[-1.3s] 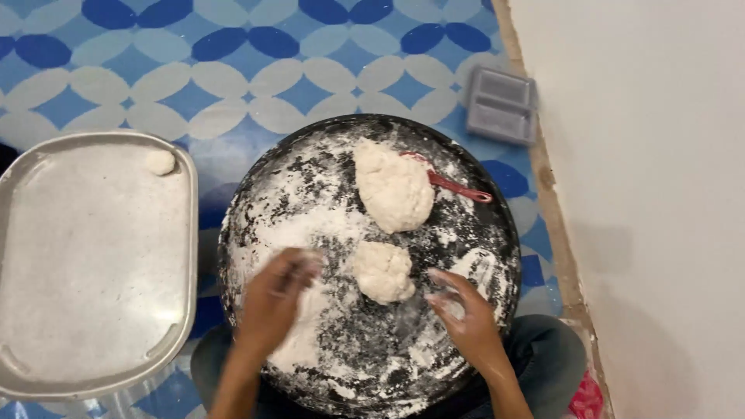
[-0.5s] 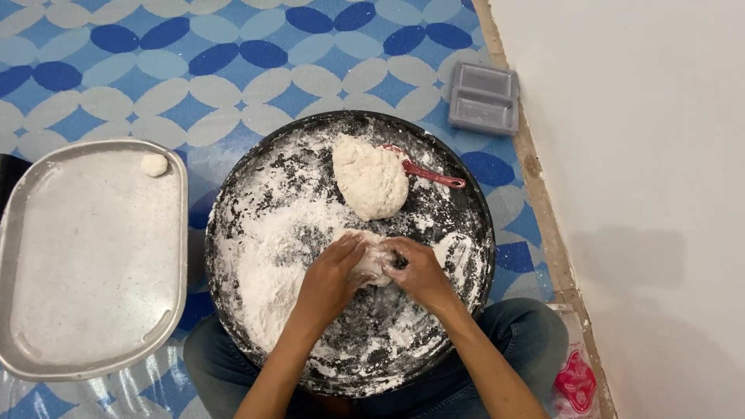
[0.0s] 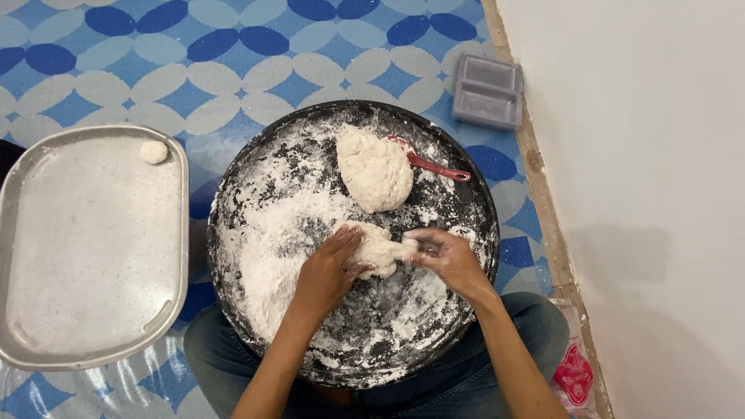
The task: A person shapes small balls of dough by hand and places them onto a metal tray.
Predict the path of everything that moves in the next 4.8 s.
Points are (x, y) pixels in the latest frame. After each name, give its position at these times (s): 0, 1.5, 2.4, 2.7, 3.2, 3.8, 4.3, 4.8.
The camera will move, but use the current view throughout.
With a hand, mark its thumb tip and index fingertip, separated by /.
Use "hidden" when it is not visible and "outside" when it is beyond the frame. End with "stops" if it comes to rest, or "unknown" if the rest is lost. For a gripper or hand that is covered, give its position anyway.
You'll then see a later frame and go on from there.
small dough ball: (407, 249) (473, 210) (448, 259) (444, 262) (461, 247) (458, 245) (456, 244) (465, 237)
left hand: (362, 269)/(360, 240) (384, 255)/(380, 233) (353, 254)/(368, 238) (352, 259)/(368, 243) (353, 256)/(367, 239) (366, 262)/(370, 237) (365, 280)/(382, 244) (364, 282)/(380, 243)
right hand: (410, 255)/(411, 232) (452, 217)/(464, 200) (443, 264)/(442, 252) (436, 276)/(438, 261) (460, 263)/(452, 252) (446, 269)/(435, 260) (456, 245)/(451, 229) (478, 251)/(459, 234)

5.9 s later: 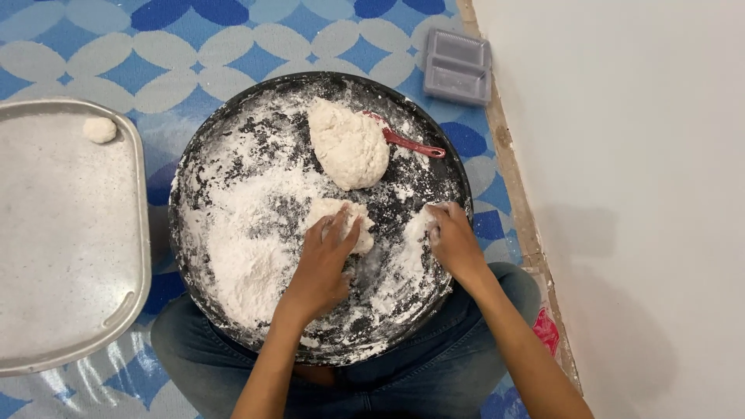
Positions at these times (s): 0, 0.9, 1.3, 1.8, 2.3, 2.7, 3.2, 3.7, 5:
small dough ball: (431, 221) (437, 220) (439, 219) (425, 230) (424, 228) (422, 228) (422, 232) (427, 227) (380, 263)
left hand: (348, 278)/(362, 225) (334, 260)/(346, 212) (353, 266)/(364, 224) (354, 250)/(354, 221) (353, 250)/(356, 226) (350, 251)/(353, 229) (346, 251)/(352, 232) (341, 245)/(346, 227) (378, 288)/(378, 245)
right hand: (433, 231)/(427, 213) (433, 246)/(421, 226) (434, 240)/(428, 219) (435, 235)/(426, 223) (429, 248)/(414, 237) (422, 235)/(417, 228) (428, 248)/(420, 233) (439, 241)/(424, 222) (385, 268)/(386, 258)

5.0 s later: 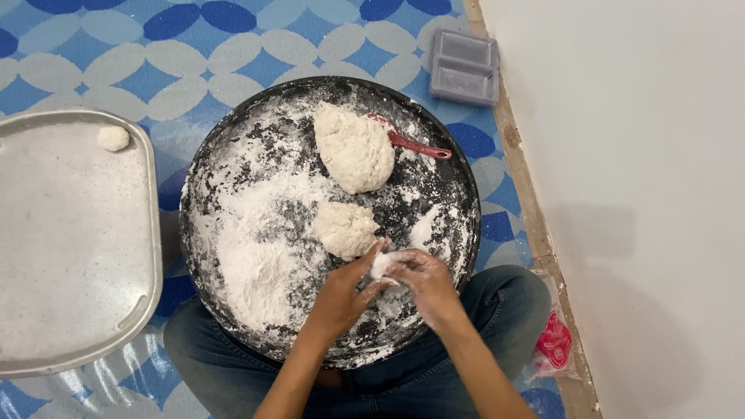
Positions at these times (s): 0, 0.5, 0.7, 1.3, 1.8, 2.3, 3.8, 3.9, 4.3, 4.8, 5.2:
small dough ball: (385, 264) (370, 267) (367, 266) (367, 270) (368, 268) (359, 266) hidden hidden (364, 309) (363, 293) hidden
left hand: (383, 289)/(383, 246) (371, 273)/(377, 258) (363, 270)/(378, 261) (349, 258)/(372, 256) (362, 273)/(369, 247) (353, 254)/(366, 253) (316, 278)/(355, 213) (307, 259)/(367, 203) (281, 262)/(323, 204) (300, 248)/(366, 212) (282, 262)/(352, 214)
right hand: (391, 269)/(392, 259) (379, 261)/(385, 237) (369, 268)/(379, 232) (369, 289)/(362, 247) (364, 288)/(371, 234) (396, 252)/(389, 224) (342, 374)/(312, 260) (348, 366)/(320, 259) (434, 300)/(382, 211) (455, 258)/(396, 194) (303, 264)/(348, 199)

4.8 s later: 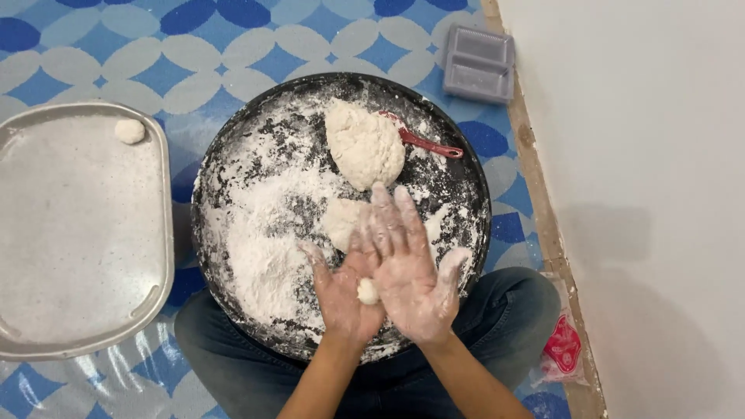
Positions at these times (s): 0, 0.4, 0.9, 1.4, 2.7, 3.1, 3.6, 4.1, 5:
left hand: (306, 244)/(372, 210) (288, 258)/(359, 212) (298, 251)/(335, 206) (292, 271)/(336, 211) (408, 314)/(443, 277) (416, 304)/(451, 278) (426, 334)/(453, 297) (381, 339)/(404, 308) (327, 338)/(364, 311)
right hand: (460, 259)/(403, 193) (308, 261)/(355, 197) (345, 334)/(364, 248) (384, 288)/(380, 216) (493, 247)/(487, 221) (497, 198)/(495, 173) (505, 204)/(499, 177) stops

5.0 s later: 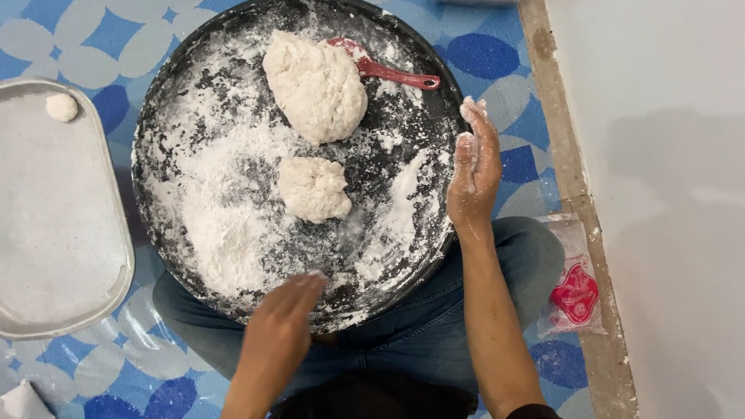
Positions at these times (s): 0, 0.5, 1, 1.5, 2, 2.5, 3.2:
small dough ball: hidden hidden hidden hidden (277, 228) (265, 227) (260, 229)
left hand: (286, 310)/(322, 280) (273, 290)/(277, 271) (253, 287)/(264, 250) (275, 271)/(265, 219) (293, 267)/(267, 210) (294, 265)/(270, 220) (283, 253)/(267, 213)

